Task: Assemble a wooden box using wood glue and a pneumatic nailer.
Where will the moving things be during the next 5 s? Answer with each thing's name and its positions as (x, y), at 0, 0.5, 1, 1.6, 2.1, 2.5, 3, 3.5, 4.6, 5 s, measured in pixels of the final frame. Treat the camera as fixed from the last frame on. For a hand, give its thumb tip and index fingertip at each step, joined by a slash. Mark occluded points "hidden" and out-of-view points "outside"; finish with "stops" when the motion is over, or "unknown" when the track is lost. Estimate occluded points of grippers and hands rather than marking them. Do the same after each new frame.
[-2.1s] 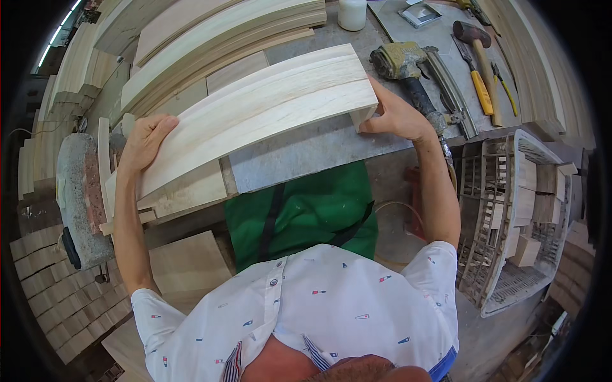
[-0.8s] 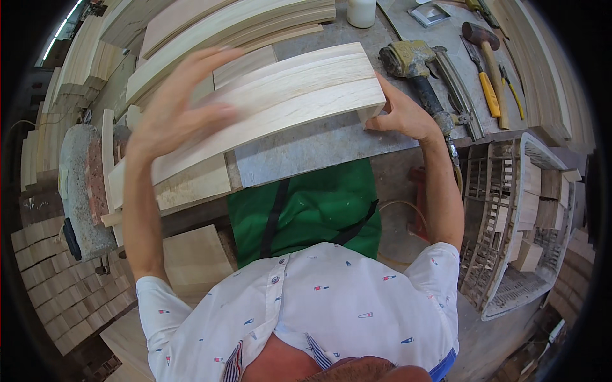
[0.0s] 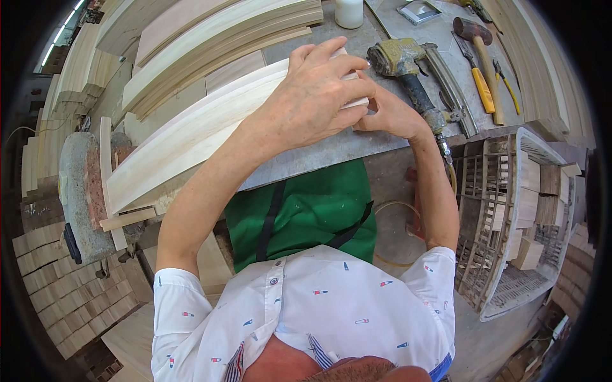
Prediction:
long pale wooden board with short end panels: (239, 113) (233, 115) (222, 121) (209, 131) (207, 133) (207, 132) (208, 129) (239, 132) (221, 132) (219, 132)
olive pneumatic nail gun: (410, 77) (410, 77) (405, 73) (443, 57) (472, 61) (455, 62) (476, 65) (435, 103) (423, 110) (421, 111)
left hand: (356, 107)/(366, 90) (347, 117)/(361, 85) (344, 115)/(357, 87) (359, 112)/(366, 86) (356, 113)/(364, 85) (355, 115)/(363, 86) (351, 115)/(360, 84) (332, 70)/(347, 51) (321, 62)/(322, 55) (324, 60)/(322, 54)
right hand: (358, 124)/(344, 72) (360, 126)/(344, 67) (406, 77)/(420, 43) (441, 66)/(454, 63) (482, 96)/(485, 86) (467, 103)/(484, 96) (483, 105)/(489, 97) (437, 123)/(448, 119) (426, 134)/(426, 112) (424, 135)/(424, 113)

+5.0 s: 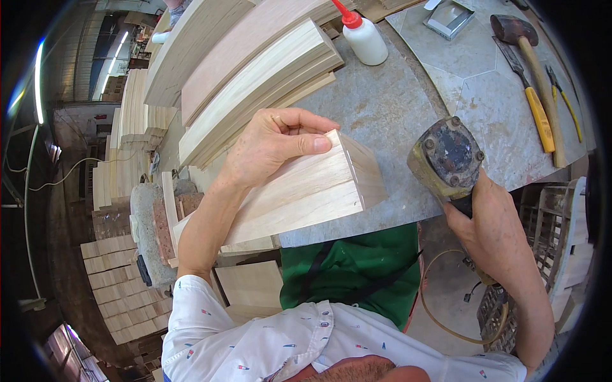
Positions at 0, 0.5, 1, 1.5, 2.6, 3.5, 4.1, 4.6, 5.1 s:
long pale wooden board with short end panels: (258, 203) (265, 199) (263, 200) (266, 200) (266, 198) (237, 212) (237, 212) (237, 212) (229, 213)
olive pneumatic nail gun: (454, 181) (403, 225) (197, 289) (136, 242) (142, 285) (436, 84) (396, 139) (278, 220) (278, 220)
left hand: (329, 143)/(333, 127) (343, 136)/(353, 125) (352, 129)/(355, 105) (353, 131)/(354, 102) (353, 128)/(351, 98) (281, 225)/(286, 190) (283, 244)/(312, 242) (299, 258)/(299, 235) (210, 234)/(221, 221)
right hand: (458, 209)/(463, 177) (459, 200)/(471, 170) (505, 163)/(519, 166) (423, 105)/(454, 88) (447, 191)/(475, 162) (495, 76)/(502, 61) (470, 117)/(478, 83) (430, 185)/(438, 159) (411, 181)/(413, 174)

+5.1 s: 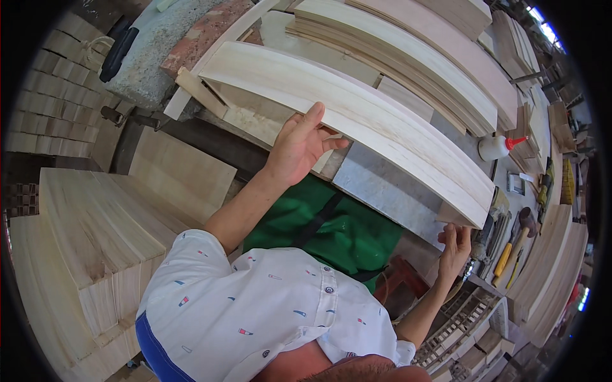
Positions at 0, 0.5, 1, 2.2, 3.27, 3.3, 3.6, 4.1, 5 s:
long pale wooden board with short end panels: (368, 117) (346, 179) (363, 165) (395, 183) (435, 146) (433, 144) (420, 142) (409, 127) (409, 133)
olive pneumatic nail gun: (492, 222) (492, 222) (492, 222) (492, 222) (492, 222) (492, 222) (493, 222) (513, 222) (534, 249)
left hand: (313, 103)/(339, 107) (317, 137)/(331, 151) (354, 198)/(363, 195) (350, 182)/(372, 158) (391, 153)/(450, 128) (389, 148)/(448, 124) (385, 137)/(441, 124) (385, 132)/(442, 124) (373, 129)/(436, 123)
right hand: (452, 226)/(450, 222) (497, 264)/(489, 225) (459, 245)/(478, 220) (471, 248)/(475, 228) (435, 231)/(429, 217) (420, 245)/(416, 228) (486, 228)/(496, 229) (507, 227)/(510, 228) (525, 268)/(525, 269)

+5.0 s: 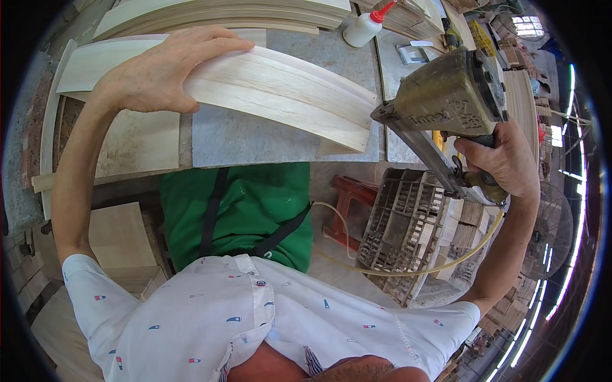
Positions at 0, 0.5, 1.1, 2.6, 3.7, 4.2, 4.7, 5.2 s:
long pale wooden board with short end panels: (220, 76) (216, 77) (214, 73) (217, 129) (216, 126) (210, 122) stops
olive pneumatic nail gun: (461, 117) (454, 113) (436, 85) (390, 92) stops
white glue bottle with red nozzle: (363, 29) (363, 29) (363, 29) (363, 29) (363, 29) (363, 29) (363, 29) (388, 22)
left hand: (182, 101)/(246, 45) (180, 101)/(240, 45) (187, 99)/(247, 43) (230, 150)/(251, 135) (208, 129)/(211, 88) (211, 39)/(207, 38) (214, 169)/(207, 170) (185, 202)/(181, 196)
right hand: (460, 144)/(462, 144) (451, 139)/(456, 142) (436, 97)/(443, 96) (319, 133)/(306, 131) (321, 180)/(317, 180) (334, 184)/(328, 182) (375, 47)/(395, 33) (391, 28)/(392, 21)

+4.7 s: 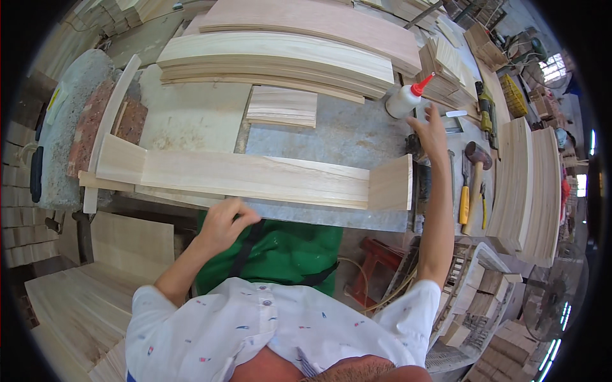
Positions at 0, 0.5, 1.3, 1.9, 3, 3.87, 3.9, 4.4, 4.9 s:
long pale wooden board with short end panels: (260, 179) (260, 179) (260, 179) (247, 160) (245, 169) (240, 170) (239, 170) (238, 170) (244, 173)
white glue bottle with red nozzle: (404, 100) (423, 94) (183, 203) (182, 182) (96, 147) (96, 125) (97, 122) (163, 78) (489, 211)
left hand: (254, 218)/(248, 217) (222, 241)/(219, 235) (224, 202)/(212, 165) (153, 178)/(132, 174) (161, 167)/(147, 148) (160, 165)/(154, 160) (161, 165)/(154, 160) (166, 174)/(149, 160) (327, 233)/(328, 180)
right hand: (412, 117)/(431, 102) (427, 98)/(429, 89) (247, 201)/(241, 166) (258, 162)/(257, 127) (133, 128)/(153, 71) (132, 118)/(149, 52) (132, 115)/(148, 51) (221, 63)/(243, 32) (505, 224)/(508, 198)

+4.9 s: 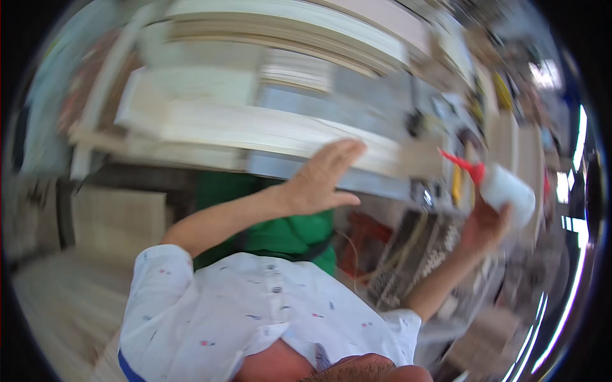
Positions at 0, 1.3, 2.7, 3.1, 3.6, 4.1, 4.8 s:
long pale wooden board with short end panels: (277, 132) (311, 140) (294, 133) (294, 133) (295, 132) (307, 131) (272, 128)
white glue bottle with red nozzle: (503, 191) (504, 185) (395, 98) (389, 90) stops
left hand: (354, 201)/(365, 148) (428, 189)/(437, 138) (285, 213)/(290, 201) (282, 164)/(284, 151) (254, 152)/(253, 113) (246, 150)/(249, 107) (208, 146)/(208, 103)
right hand: (509, 208)/(510, 189) (504, 188)/(517, 182) (404, 99)/(398, 85) (387, 84)/(382, 70) (413, 204)/(411, 212) (418, 182)/(421, 177) (398, 168)/(397, 170)

